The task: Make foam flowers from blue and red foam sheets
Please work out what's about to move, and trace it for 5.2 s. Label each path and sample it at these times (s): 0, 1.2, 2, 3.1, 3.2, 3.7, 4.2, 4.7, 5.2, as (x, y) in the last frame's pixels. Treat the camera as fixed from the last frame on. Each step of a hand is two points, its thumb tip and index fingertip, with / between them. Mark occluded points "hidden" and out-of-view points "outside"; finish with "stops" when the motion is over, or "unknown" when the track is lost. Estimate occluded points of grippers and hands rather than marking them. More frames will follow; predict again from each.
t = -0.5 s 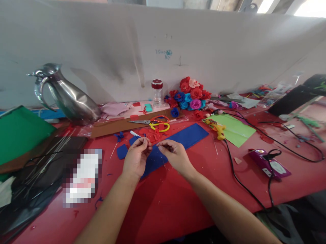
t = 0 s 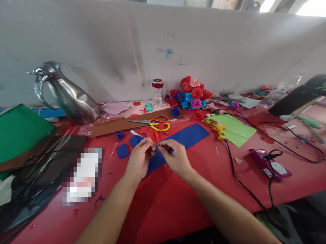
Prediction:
red foam flower bud on a thin stick: (153, 142) (151, 141) (150, 142) (141, 136) (132, 134) (119, 128) (117, 126) (137, 128) (153, 133)
red foam petal: hidden hidden hidden hidden hidden hidden hidden (156, 129) (161, 136)
left hand: (155, 139)/(151, 148) (153, 140)/(150, 147) (154, 141)/(151, 150) (147, 137)/(143, 140) (137, 133)/(133, 137) (125, 129)/(124, 135) (121, 129)/(121, 133) (140, 136)/(139, 137) (157, 143)/(153, 142)
right hand: (160, 147)/(156, 148) (161, 146)/(157, 147) (161, 146)/(158, 147) (155, 154)/(152, 156) (157, 155)/(153, 158) (163, 142)/(165, 151) (143, 134)/(145, 131) (156, 128)/(157, 132) (163, 138)/(165, 138)

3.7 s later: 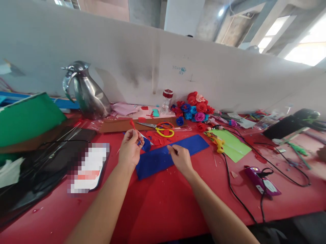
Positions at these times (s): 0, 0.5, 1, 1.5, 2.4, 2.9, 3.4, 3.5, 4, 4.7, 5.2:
red foam flower bud on a thin stick: (134, 127) (132, 125) (150, 130) (162, 136) (148, 139) (127, 134) (153, 142) (153, 142) (154, 140) stops
red foam petal: hidden hidden (164, 133) (169, 140) (160, 143) (160, 145) stops
left hand: (139, 129)/(136, 134) (136, 129)/(134, 132) (153, 137)/(150, 138) (166, 145)/(161, 144) (160, 143)/(154, 144) (136, 134)/(132, 135) (164, 145)/(157, 144) (164, 145)/(158, 145) (166, 146)/(157, 145) (163, 144)/(154, 145) (163, 144)/(155, 144)
right hand: (168, 147)/(169, 155) (149, 136)/(150, 134) (165, 133)/(164, 136) (171, 142)/(172, 142) (166, 147)/(166, 146) (169, 152)/(170, 148) (162, 146)/(161, 148) (160, 150)/(162, 149) (162, 149)/(163, 151) (163, 145)/(164, 150) (162, 148)/(164, 151)

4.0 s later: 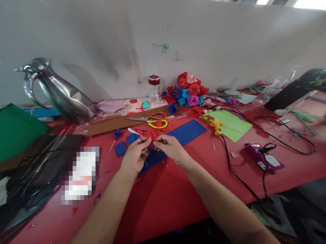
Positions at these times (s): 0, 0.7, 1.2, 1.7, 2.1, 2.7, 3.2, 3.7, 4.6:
red foam flower bud on a thin stick: (141, 136) (139, 136) (140, 136) (136, 136) (135, 135) (140, 134) (150, 138) (166, 146) (166, 147)
red foam petal: (152, 143) (152, 142) (151, 142) (149, 139) (148, 139) (152, 141) (159, 151) (167, 164) (167, 165)
yellow hot glue gun: (215, 124) (215, 124) (215, 124) (215, 124) (215, 124) (211, 116) (227, 121) (209, 158) (236, 162)
left hand: (155, 140)/(146, 141) (152, 139)/(144, 141) (152, 138)/(144, 140) (148, 137)/(141, 140) (148, 138)/(141, 139) (151, 140)/(146, 140) (161, 149)/(158, 147) (169, 160)/(169, 159) (169, 160)/(169, 160)
right hand: (153, 143)/(155, 146) (152, 140)/(155, 144) (153, 143)/(155, 145) (154, 139)/(156, 144) (154, 139)/(156, 144) (206, 120)/(208, 117) (218, 125)/(219, 125) (210, 170)/(204, 168) (226, 168)/(231, 168)

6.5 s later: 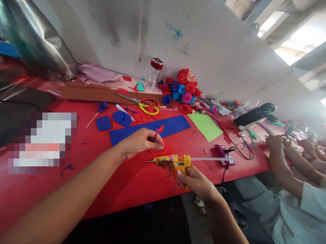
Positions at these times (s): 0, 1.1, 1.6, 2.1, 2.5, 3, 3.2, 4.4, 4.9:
red foam flower bud on a thin stick: (160, 130) outside (27, 164) (77, 157) (158, 132) (157, 134) stops
yellow hot glue gun: (174, 162) (205, 157) (202, 155) (197, 156) (186, 157) (176, 160) (175, 159) (176, 158) (179, 158)
left hand: (165, 149)/(161, 147) (4, 202)/outside unknown
right hand: (176, 171)/(171, 180) (198, 163)/(192, 166) (195, 160)/(192, 159) (190, 162)/(186, 162) (183, 162)/(174, 165) (171, 166)/(171, 173) (169, 165)/(173, 175) (170, 163)/(174, 175) (174, 163)/(179, 172)

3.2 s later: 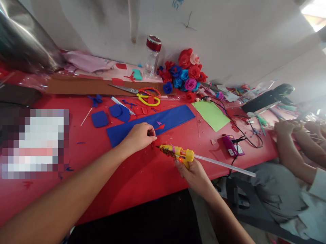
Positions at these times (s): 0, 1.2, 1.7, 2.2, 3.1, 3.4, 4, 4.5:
red foam flower bud on a thin stick: (160, 127) (161, 128) (161, 128) (153, 118) (148, 116) (143, 118) (134, 100) (147, 108)
red foam petal: (156, 143) (157, 143) (158, 143) (153, 131) (157, 129) (150, 123) (157, 105) (159, 105)
yellow hot glue gun: (180, 154) (181, 153) (185, 152) (209, 121) (207, 117) stops
left hand: (154, 137)/(153, 138) (154, 141)/(155, 141) (154, 141)/(154, 141) (154, 130)/(150, 130) (158, 128)/(150, 128) (157, 127)/(149, 128) (138, 108)/(138, 113) (147, 115)/(142, 119)
right hand: (175, 161)/(179, 171) (176, 159)/(181, 170) (180, 158)/(186, 167) (206, 116)/(204, 123) (179, 115)/(175, 115) (150, 125)/(146, 125) (160, 101)/(158, 105) (159, 102)/(157, 107)

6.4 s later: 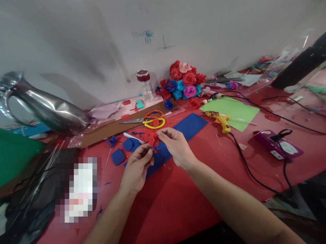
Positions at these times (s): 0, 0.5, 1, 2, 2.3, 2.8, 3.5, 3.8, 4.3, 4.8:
red foam flower bud on a thin stick: (151, 140) (149, 141) (147, 141) stops
red foam petal: (155, 138) (154, 137) (153, 137) (149, 140) stops
left hand: (155, 151)/(152, 147) (153, 151)/(151, 150) (151, 150)/(149, 149) (147, 149)/(147, 149) stops
right hand: (157, 132)/(157, 136) (157, 133)/(157, 137) (157, 133)/(158, 135) (147, 145)/(146, 146) (146, 146)/(145, 145) (147, 146)/(147, 144) (152, 143)/(153, 140) (148, 146)/(148, 143) stops

